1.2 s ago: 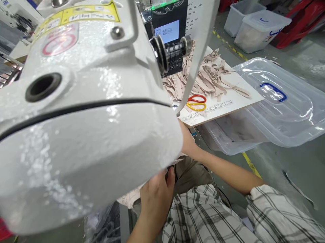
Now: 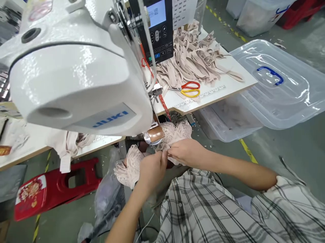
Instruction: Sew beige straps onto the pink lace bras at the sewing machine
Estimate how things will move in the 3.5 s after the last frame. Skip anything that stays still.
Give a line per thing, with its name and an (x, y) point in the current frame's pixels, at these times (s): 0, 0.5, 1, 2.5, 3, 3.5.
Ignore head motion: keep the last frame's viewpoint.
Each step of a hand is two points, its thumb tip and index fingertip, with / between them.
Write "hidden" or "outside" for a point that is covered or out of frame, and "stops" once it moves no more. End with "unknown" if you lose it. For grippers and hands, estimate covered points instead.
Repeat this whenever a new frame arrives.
red and yellow scissors: (188, 89) (188, 89) (188, 89) (173, 160) (171, 161) (166, 160)
pink lace bra: (168, 147) (162, 152) (160, 153) (150, 159) (145, 159) (144, 157)
left hand: (170, 152)/(168, 163) (162, 152)/(164, 162) (159, 153)/(161, 163) (149, 155)/(151, 161) (141, 153)/(147, 158) (141, 154)/(145, 161)
right hand: (170, 154)/(174, 158) (164, 152)/(159, 147) (162, 154)/(161, 152) (175, 161)/(170, 156) (174, 167)/(167, 156) (166, 160)/(161, 155)

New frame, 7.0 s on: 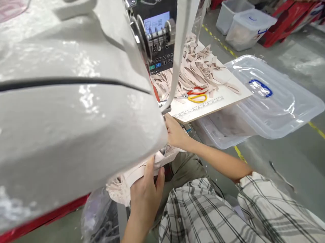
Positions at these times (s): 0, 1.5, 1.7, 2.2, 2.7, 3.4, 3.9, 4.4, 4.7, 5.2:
pink lace bra: (158, 161) (161, 162) (197, 171) (187, 178) (174, 181) (178, 202) (192, 144) (193, 141) hidden hidden
stack of pink lace bras: (179, 144) (179, 144) (179, 144) (179, 144) (179, 144) (179, 144) (179, 144) (194, 140) (198, 136) (209, 136)
left hand: (160, 168)/(152, 151) (182, 177)/(160, 161) (208, 202)/(194, 175) (185, 184)/(188, 176) (172, 190)/(179, 199) unknown

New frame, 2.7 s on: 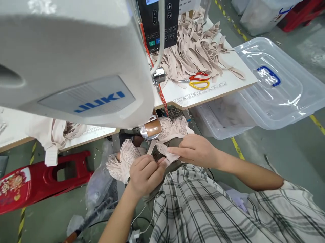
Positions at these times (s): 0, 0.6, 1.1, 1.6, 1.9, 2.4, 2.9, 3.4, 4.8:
pink lace bra: (165, 153) (168, 171) (188, 127) (190, 126) hidden hidden hidden hidden hidden
stack of pink lace bras: (175, 128) (175, 128) (175, 128) (196, 123) (201, 120) (212, 121) (218, 119) (214, 116) (201, 118)
right hand: (178, 152)/(167, 153) (163, 161)/(164, 166) (224, 115)/(223, 117) (211, 119)/(205, 116) (210, 118)/(212, 115) (224, 122)/(223, 116) (226, 122)/(222, 117) (226, 126)/(219, 121) (223, 125)/(213, 120)

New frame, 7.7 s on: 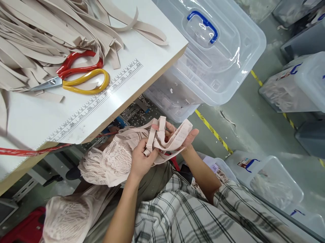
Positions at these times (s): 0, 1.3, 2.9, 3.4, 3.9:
stack of pink lace bras: (124, 152) (122, 161) outside stops
left hand: (157, 148)/(154, 146) (154, 152)/(149, 152) unknown
right hand: (196, 130)/(160, 120) (196, 153)/(154, 136) unknown

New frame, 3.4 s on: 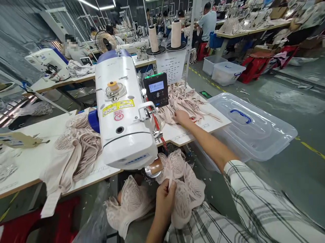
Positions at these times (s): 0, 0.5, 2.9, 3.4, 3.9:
pink lace bra: (184, 192) (171, 189) hidden hidden (161, 184)
left hand: (176, 179)/(175, 191) (167, 181)/(171, 178) (151, 170)/(154, 165) (152, 170)/(154, 164) (152, 172)/(154, 167)
right hand: (172, 117)/(173, 117) (168, 161)/(168, 158) unknown

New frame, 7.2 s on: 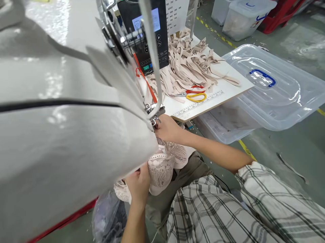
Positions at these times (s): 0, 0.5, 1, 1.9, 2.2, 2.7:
pink lace bra: (160, 169) (162, 166) (196, 188) (170, 169) (166, 182) (170, 186)
beige strap: hidden hidden (170, 155) (163, 174) (161, 180) (167, 181)
left hand: (142, 156)/(143, 160) (148, 155)/(145, 158) (183, 178)/(187, 176) (129, 174)/(130, 171) (156, 184)/(160, 175) (158, 185)/(161, 191)
right hand: (148, 128)/(145, 127) (153, 129)/(149, 128) (161, 137)/(167, 136) unknown

